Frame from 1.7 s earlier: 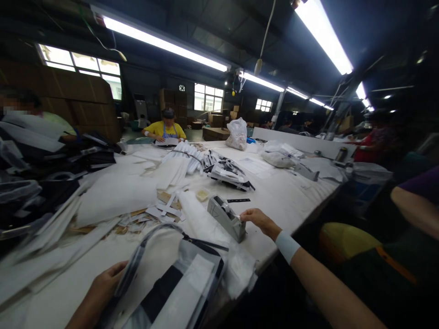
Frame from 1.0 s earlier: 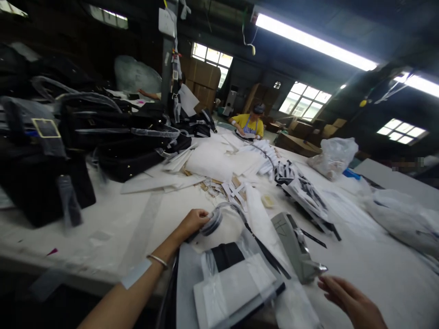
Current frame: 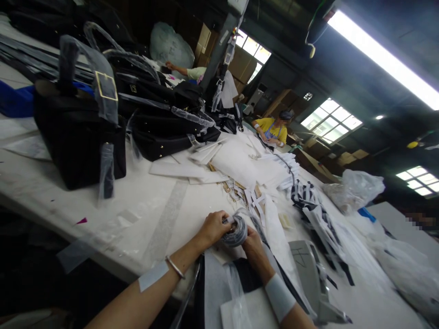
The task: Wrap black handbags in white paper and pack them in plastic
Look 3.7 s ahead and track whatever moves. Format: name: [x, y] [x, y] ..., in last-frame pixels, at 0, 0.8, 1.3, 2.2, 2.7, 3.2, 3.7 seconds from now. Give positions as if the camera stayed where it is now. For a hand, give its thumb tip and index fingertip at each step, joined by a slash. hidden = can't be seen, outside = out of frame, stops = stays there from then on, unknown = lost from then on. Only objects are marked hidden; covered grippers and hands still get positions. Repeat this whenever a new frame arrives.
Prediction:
black handbag wrapped in paper and plastic: [233, 294] [233, 294] [233, 294] [233, 294] [233, 294] [223, 284] [222, 271]
left hand: [232, 225]/[231, 224] [237, 225]/[231, 225] [236, 234]/[232, 228] [241, 229]/[241, 233] [227, 216]/[228, 211] [233, 233]/[227, 227] [228, 227]/[225, 224]
right hand: [232, 229]/[231, 226] [235, 223]/[235, 226] [236, 233]/[237, 234] [236, 228]/[238, 209] [293, 270]/[292, 267] outside/[271, 327] [272, 301]/[260, 303]

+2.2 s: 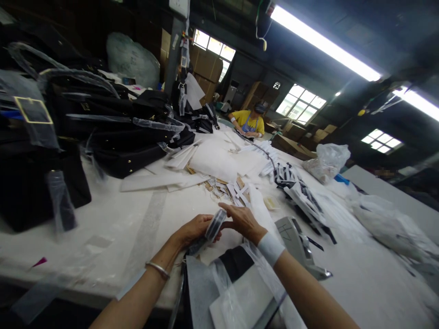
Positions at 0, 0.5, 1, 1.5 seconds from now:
black handbag wrapped in paper and plastic: [230, 283] [228, 287] [218, 281] [216, 269]
coiled strap in plastic film: [215, 226] [219, 234] stops
left hand: [221, 223]/[224, 227] [208, 215]/[210, 210] [218, 229]/[213, 225] [212, 224]/[210, 223]
right hand: [220, 224]/[219, 205] [272, 247]/[272, 245] [279, 306]/[263, 306] [260, 281]/[252, 287]

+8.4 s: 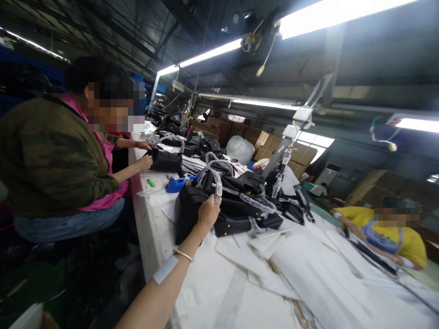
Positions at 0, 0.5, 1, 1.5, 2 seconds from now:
black handbag with gold clasp: [191, 212] [244, 256] outside outside outside
left hand: [219, 198]/[218, 199] [268, 171]/[273, 194] [295, 288]/[305, 317] outside outside

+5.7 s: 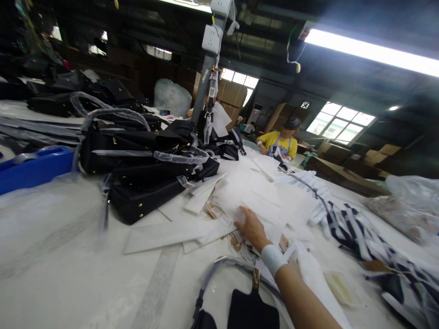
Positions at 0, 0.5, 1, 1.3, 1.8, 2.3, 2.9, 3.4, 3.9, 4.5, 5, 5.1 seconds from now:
black handbag with gold clasp: [244, 315] [244, 315] outside outside outside outside stops
white wrapping paper sheet: [244, 196] [245, 197] [254, 209] outside outside outside outside outside outside outside outside outside
right hand: [239, 223]/[240, 208] [241, 228]/[232, 211] [282, 237]/[268, 225] outside outside outside outside outside outside outside outside outside

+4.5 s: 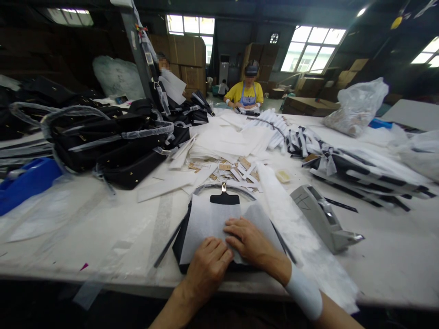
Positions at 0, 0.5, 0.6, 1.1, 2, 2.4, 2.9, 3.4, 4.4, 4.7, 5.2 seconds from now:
white wrapping paper sheet: [230, 230] [229, 231] [229, 230] [229, 233] [228, 232] [227, 233] [229, 236] [227, 241] [229, 241] [229, 244] [229, 246]
left hand: [231, 257]/[231, 260] [223, 247]/[229, 243] [224, 247]/[228, 244] [223, 247]/[229, 244] [223, 235]/[231, 231] [220, 229]/[221, 216] [220, 223]/[221, 222] [222, 220]/[219, 219] [221, 218]/[219, 219] [218, 220]/[218, 218] [204, 223]/[210, 211]
right hand: [228, 238]/[222, 232] [231, 239]/[230, 243] [231, 241]/[230, 246] [233, 244]/[231, 246] [238, 243]/[229, 242] [226, 216]/[226, 219] [228, 218]/[227, 222] [226, 215]/[229, 221] [231, 204]/[238, 188] [227, 213]/[224, 208] [237, 236]/[223, 231]

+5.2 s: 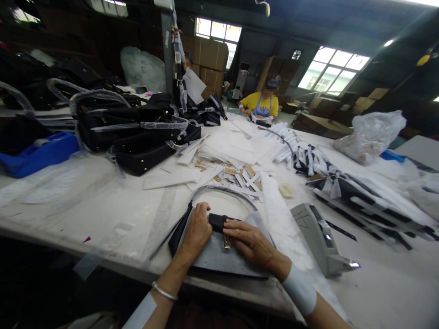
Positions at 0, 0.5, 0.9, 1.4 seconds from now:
left hand: [203, 220]/[211, 210] [203, 218]/[211, 212] [223, 257]/[230, 252] [228, 278]/[232, 258]
right hand: [234, 238]/[222, 231] [226, 249]/[221, 241] [226, 250]/[221, 242] [226, 250]/[221, 245]

